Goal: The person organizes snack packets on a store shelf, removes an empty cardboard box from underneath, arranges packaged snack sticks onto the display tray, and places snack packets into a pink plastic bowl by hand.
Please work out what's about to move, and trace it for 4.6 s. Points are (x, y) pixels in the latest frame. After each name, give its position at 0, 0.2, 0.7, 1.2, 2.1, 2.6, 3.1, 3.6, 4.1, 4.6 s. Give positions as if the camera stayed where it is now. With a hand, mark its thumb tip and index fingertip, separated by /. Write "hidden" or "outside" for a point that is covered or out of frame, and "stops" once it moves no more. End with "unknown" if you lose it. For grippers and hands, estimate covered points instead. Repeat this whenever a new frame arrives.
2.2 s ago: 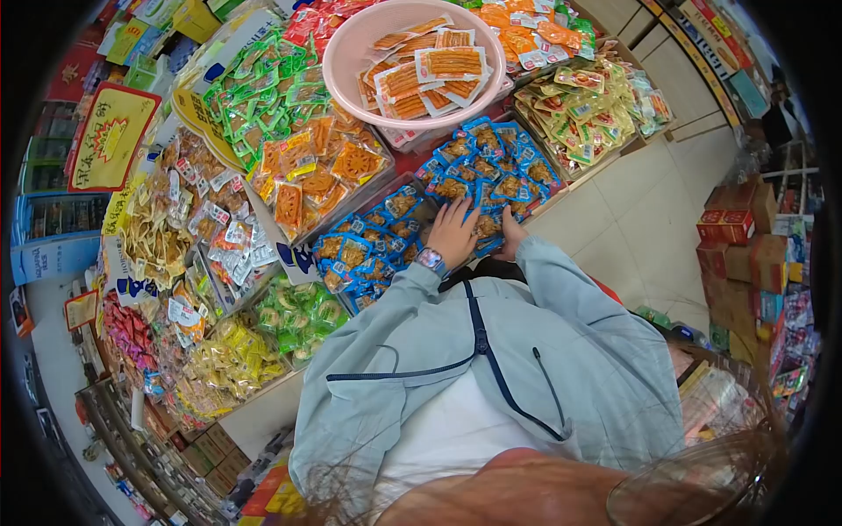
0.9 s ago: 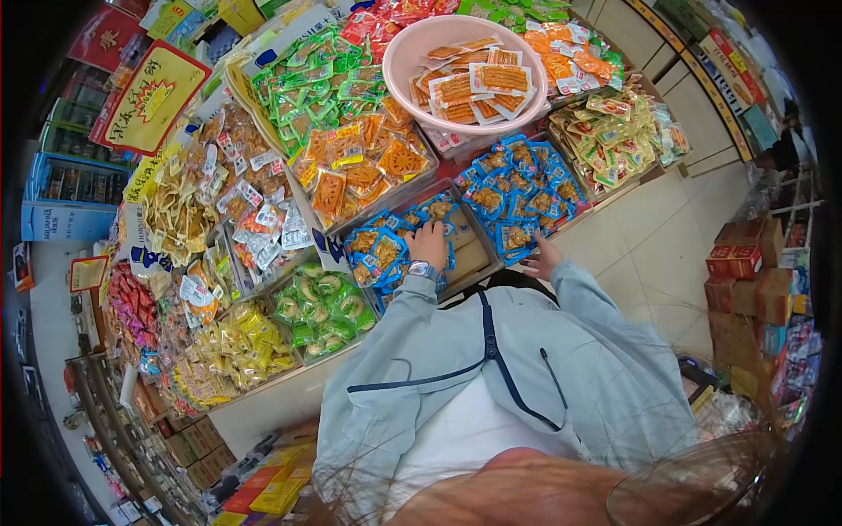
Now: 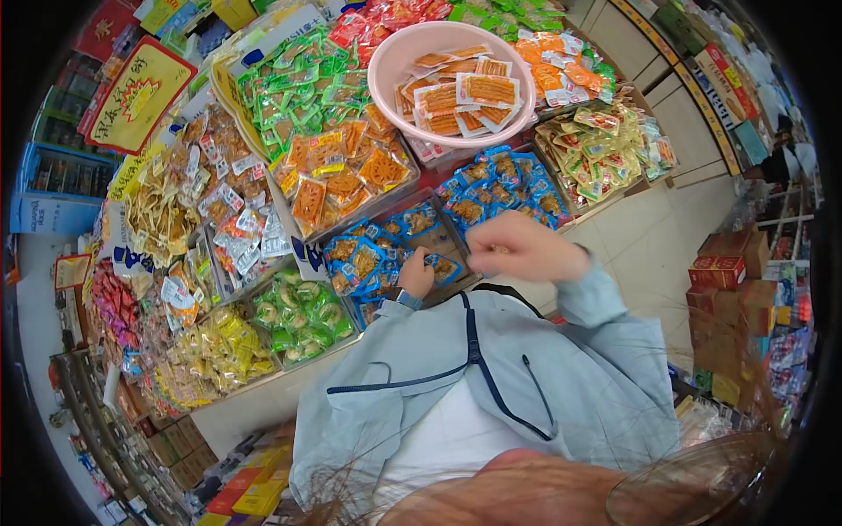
blue snack packet: (443, 270) (438, 271) (449, 263) (507, 230) (490, 249) hidden hidden hidden hidden hidden
blue snack packet: (418, 221) (418, 221) (418, 221) (418, 221) (418, 221) (408, 230) (449, 220) (465, 211) hidden hidden
left hand: (427, 264)/(428, 253) (423, 267)/(424, 258) (433, 259)/(434, 248) (496, 232)/(496, 221) (458, 337)/(444, 332) (353, 339)/(349, 352) (371, 311)/(327, 321) (364, 309)/(327, 321) (365, 309)/(326, 321) unknown
right hand: (473, 267)/(494, 268) (546, 408)/(563, 382) (576, 358)/(586, 335) (559, 218)/(559, 221) (535, 276)/(534, 271) (413, 244)/(396, 224) (444, 236)/(443, 219) (476, 226)/(474, 195) (379, 271)/(348, 262) (393, 251)/(380, 245)

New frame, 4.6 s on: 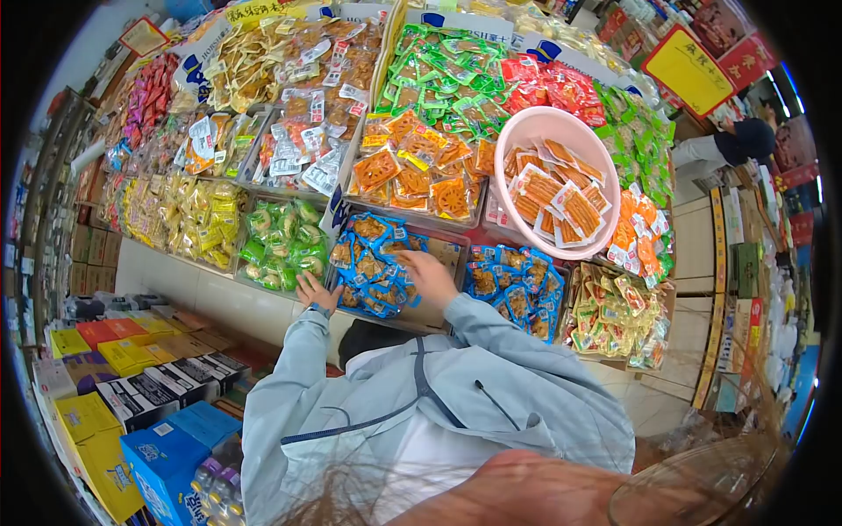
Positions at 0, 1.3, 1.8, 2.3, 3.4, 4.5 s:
right hand: (409, 267)/(404, 254) (432, 315)/(430, 308) (517, 278)/(530, 270) (402, 302)/(397, 280) (396, 306)/(385, 294) (503, 281)/(522, 269)

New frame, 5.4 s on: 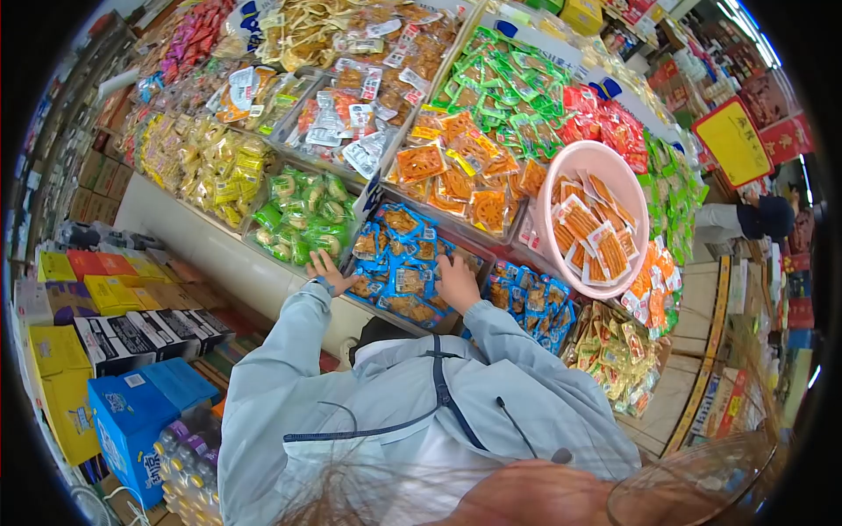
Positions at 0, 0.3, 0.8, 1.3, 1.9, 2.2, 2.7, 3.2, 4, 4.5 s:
blue snack packet: (410, 309) (410, 309) (410, 309) (411, 298) (528, 295) (541, 301) hidden hidden hidden hidden
blue snack packet: hidden hidden hidden hidden hidden hidden hidden (439, 291) (478, 269) (479, 268)
right hand: (442, 284)/(441, 262) (513, 292)/(526, 270) (498, 303)/(516, 274) (416, 312)/(400, 292) (526, 308)/(531, 285) (522, 315)/(551, 292) (409, 322)/(390, 310) (440, 305)/(438, 298) (541, 314)/(562, 315) (449, 289)/(451, 263)

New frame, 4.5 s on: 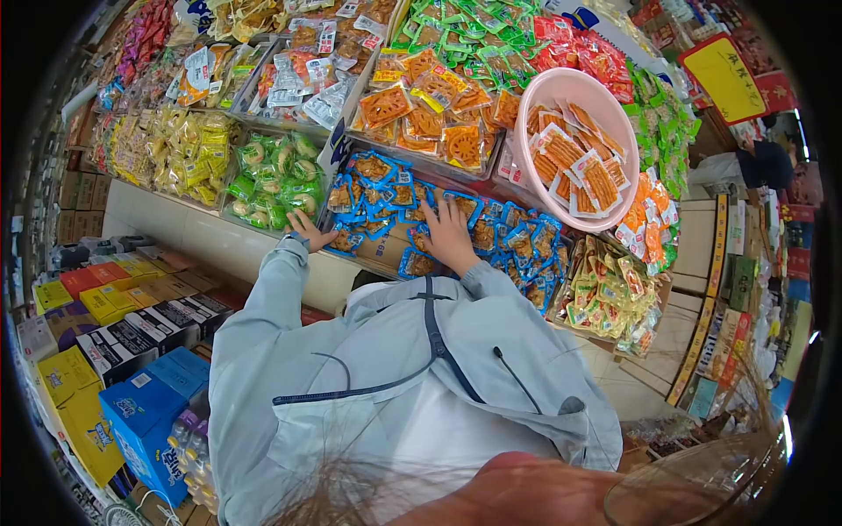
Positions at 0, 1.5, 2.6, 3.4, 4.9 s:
blue snack packet: (460, 208) (483, 234) hidden hidden hidden
blue snack packet: hidden hidden hidden (440, 248) (549, 282)
right hand: (429, 232)/(428, 205) (414, 264)/(412, 236) (422, 272)/(421, 258) (533, 258)/(546, 245) (529, 286)/(552, 271)

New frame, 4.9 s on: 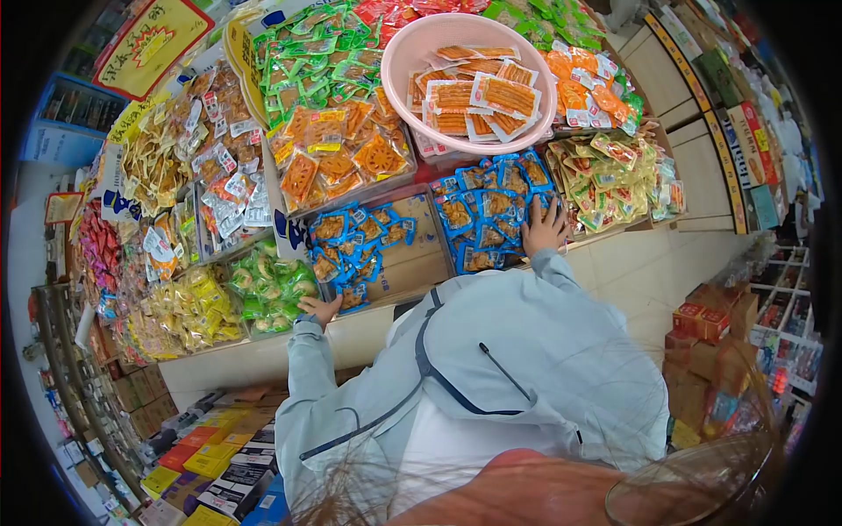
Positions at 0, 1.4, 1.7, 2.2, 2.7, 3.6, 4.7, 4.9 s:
blue snack packet: (396, 233) (499, 191) (528, 178) hidden hidden hidden hidden hidden
blue snack packet: hidden hidden hidden hidden (389, 226) (408, 223) (503, 180) (520, 174)
right hand: (528, 226)/(538, 199) (515, 194)/(505, 181) (524, 201)/(528, 180) (394, 243)/(375, 229) (412, 244)/(408, 238) (514, 204)/(523, 195) (504, 176)/(504, 167) (520, 179)/(519, 171)

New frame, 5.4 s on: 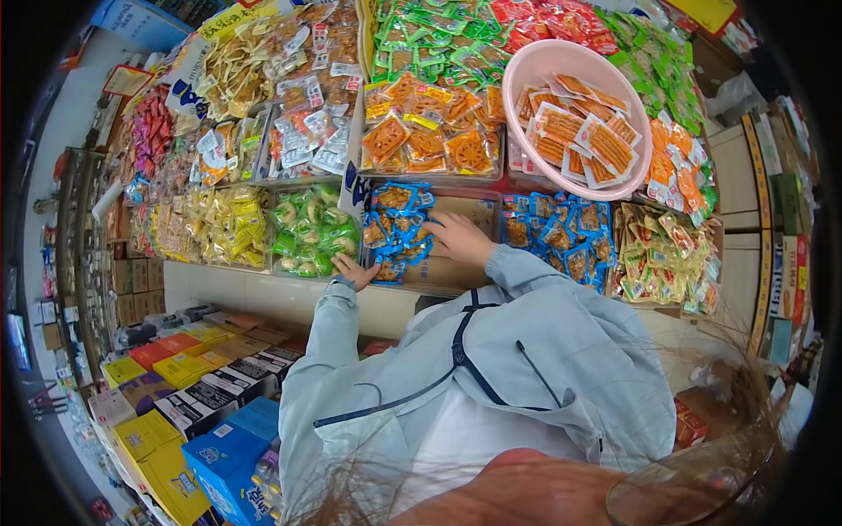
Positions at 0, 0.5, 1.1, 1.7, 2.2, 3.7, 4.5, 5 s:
blue snack packet: hidden hidden (470, 211) (512, 217) (539, 210) hidden hidden hidden
right hand: (443, 243)/(427, 225) (433, 234)/(421, 226) (461, 228)/(453, 204) (504, 231)/(497, 209) (530, 219)/(537, 198) (545, 244)/(546, 227) (446, 269)/(438, 254) (561, 237)/(568, 217)

